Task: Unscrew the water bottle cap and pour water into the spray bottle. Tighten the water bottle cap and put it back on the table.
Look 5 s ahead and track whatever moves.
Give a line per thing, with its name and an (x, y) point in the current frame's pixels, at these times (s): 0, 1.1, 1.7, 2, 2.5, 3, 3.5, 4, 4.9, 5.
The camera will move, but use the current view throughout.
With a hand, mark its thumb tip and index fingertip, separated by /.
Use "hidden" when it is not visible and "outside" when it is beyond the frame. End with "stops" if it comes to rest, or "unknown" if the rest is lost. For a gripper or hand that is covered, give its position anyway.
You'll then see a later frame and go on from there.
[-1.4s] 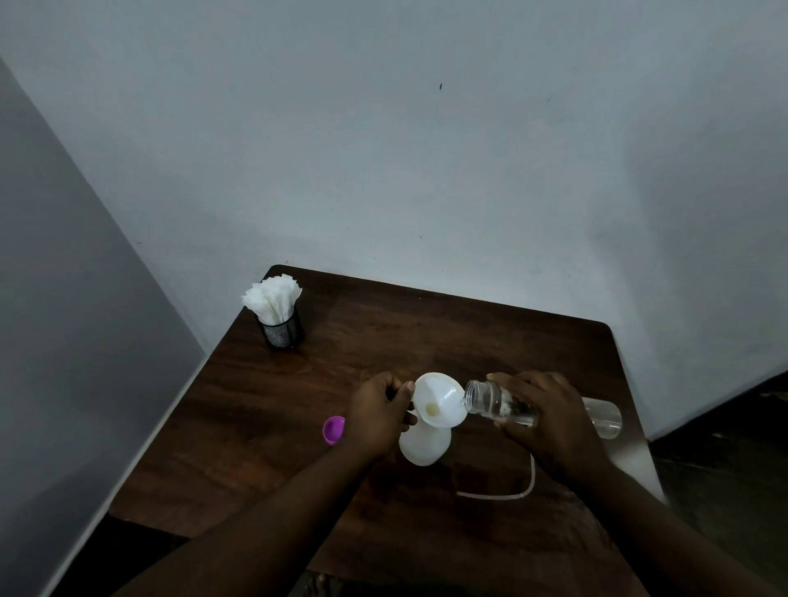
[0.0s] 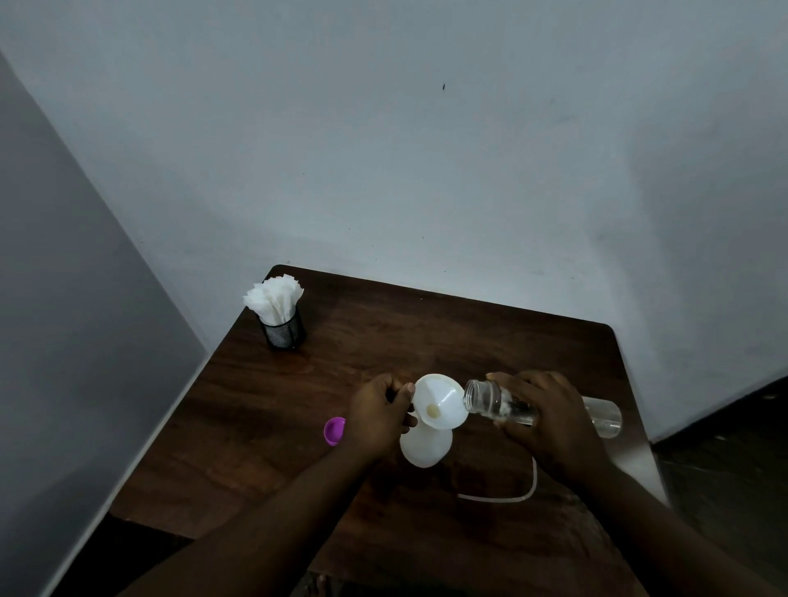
clear plastic water bottle: (532, 409) (524, 392) (504, 379) (501, 363) (507, 359) (517, 364) stops
purple bottle cap: (334, 431) hidden (363, 408) (410, 312) (504, 290) (520, 307) (526, 303) stops
left hand: (408, 385)/(406, 403) (368, 420)/(369, 405) (366, 413)/(365, 393) (425, 328)/(412, 311) (511, 306)/(480, 289) (509, 320)/(512, 288) (530, 326)/(532, 288) (529, 322)/(531, 286) (529, 331)/(542, 284) (543, 327)/(533, 275)
right hand: (494, 428)/(493, 377) (494, 407)/(508, 366) (482, 380)/(496, 343) (475, 362)/(495, 325) (485, 345)/(502, 311) (494, 348)/(512, 312) stops

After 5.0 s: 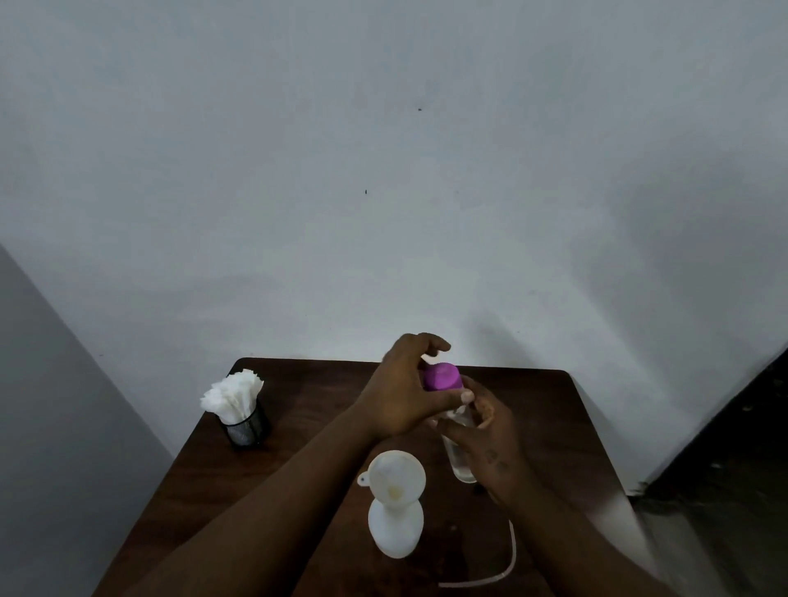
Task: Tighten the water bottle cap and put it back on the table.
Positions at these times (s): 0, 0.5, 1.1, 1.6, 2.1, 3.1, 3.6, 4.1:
clear plastic water bottle: (459, 431) (458, 434) (454, 433) (452, 433) (451, 434) (450, 432) (449, 428) (409, 410)
purple bottle cap: (442, 377) (444, 383) (437, 377) (434, 382) (433, 380) (432, 381) (431, 379) (402, 367)
left hand: (467, 394)/(452, 346) (451, 389)/(444, 346) (457, 380)/(446, 341) (449, 398)/(448, 347) (455, 398)/(440, 347) (456, 394)/(428, 343) (448, 395)/(429, 351) (411, 380)/(399, 346)
right hand: (435, 424)/(447, 385) (434, 426)/(444, 388) (428, 425)/(443, 386) (431, 427)/(441, 386) (432, 430)/(440, 387) (430, 428)/(437, 387) (427, 425)/(435, 384) (394, 406)/(400, 369)

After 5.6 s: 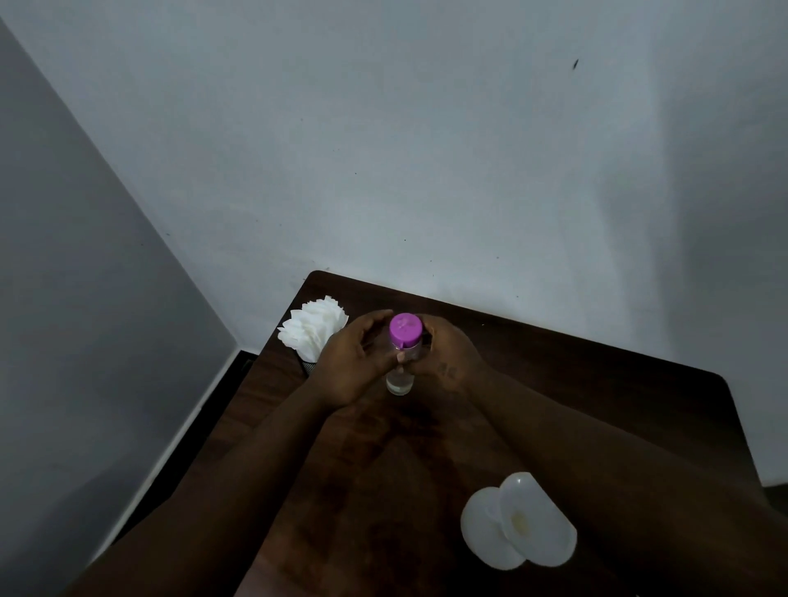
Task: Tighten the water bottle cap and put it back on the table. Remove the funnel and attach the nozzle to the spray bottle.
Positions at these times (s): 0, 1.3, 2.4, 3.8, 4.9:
white plastic funnel: (536, 521) (536, 513) (516, 427) (489, 401) (488, 406)
left hand: (402, 356)/(391, 314) (498, 532)/(505, 516) (486, 421)/(490, 418) (465, 405)/(467, 400) outside
right hand: (395, 367)/(404, 322) (575, 545)/(572, 504) (545, 429)/(546, 415) (550, 430)/(555, 423) (656, 547)/(666, 542)

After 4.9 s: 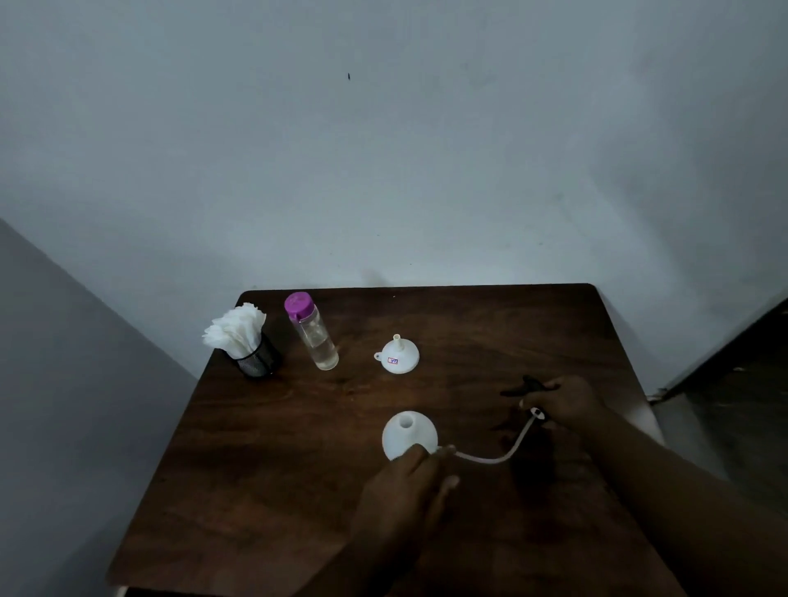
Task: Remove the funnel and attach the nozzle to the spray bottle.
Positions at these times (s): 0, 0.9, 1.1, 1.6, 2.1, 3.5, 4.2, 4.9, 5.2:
black spray nozzle with dip tube: (533, 395) (525, 379) (525, 374) (510, 335) (435, 351) (390, 410) stops
left hand: (455, 484)/(458, 455) (413, 451)/(415, 434) (407, 449)/(409, 430) (415, 434)/(405, 409) (413, 424)/(405, 415) (406, 429)/(397, 417) (407, 432)/(396, 417) stops
right hand: (523, 413)/(534, 409) (508, 394)/(527, 378) (506, 385)/(522, 370) (489, 350)/(505, 338) (415, 374)/(437, 355) (398, 427)/(394, 413) (399, 425)/(393, 408) (404, 428)/(397, 409) (399, 430)/(397, 413)

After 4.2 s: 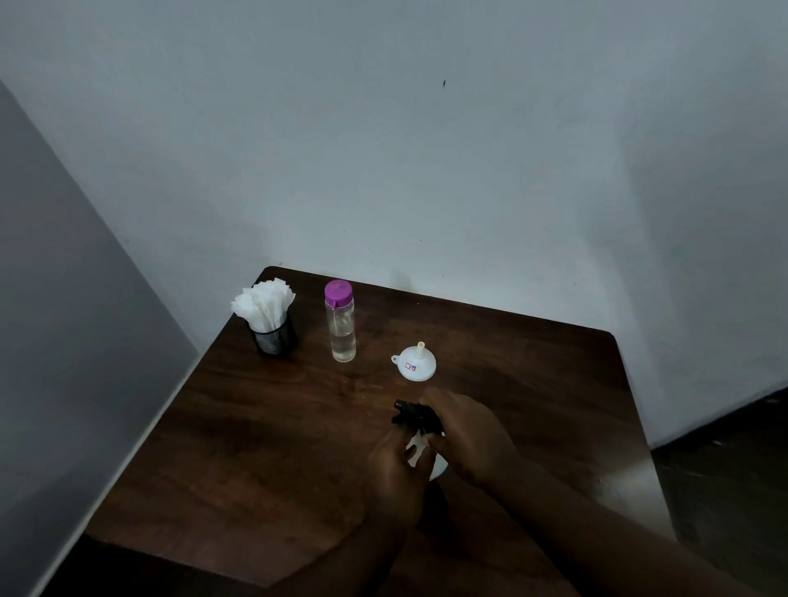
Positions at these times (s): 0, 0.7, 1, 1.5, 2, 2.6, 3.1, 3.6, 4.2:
right hand: (426, 433)/(422, 415) (429, 437)/(425, 416) (424, 438)/(426, 421) (421, 446)/(428, 429) (421, 445)/(431, 430) (425, 445)/(427, 422) (422, 440)/(422, 424) (424, 442)/(421, 431) (423, 443)/(421, 431)

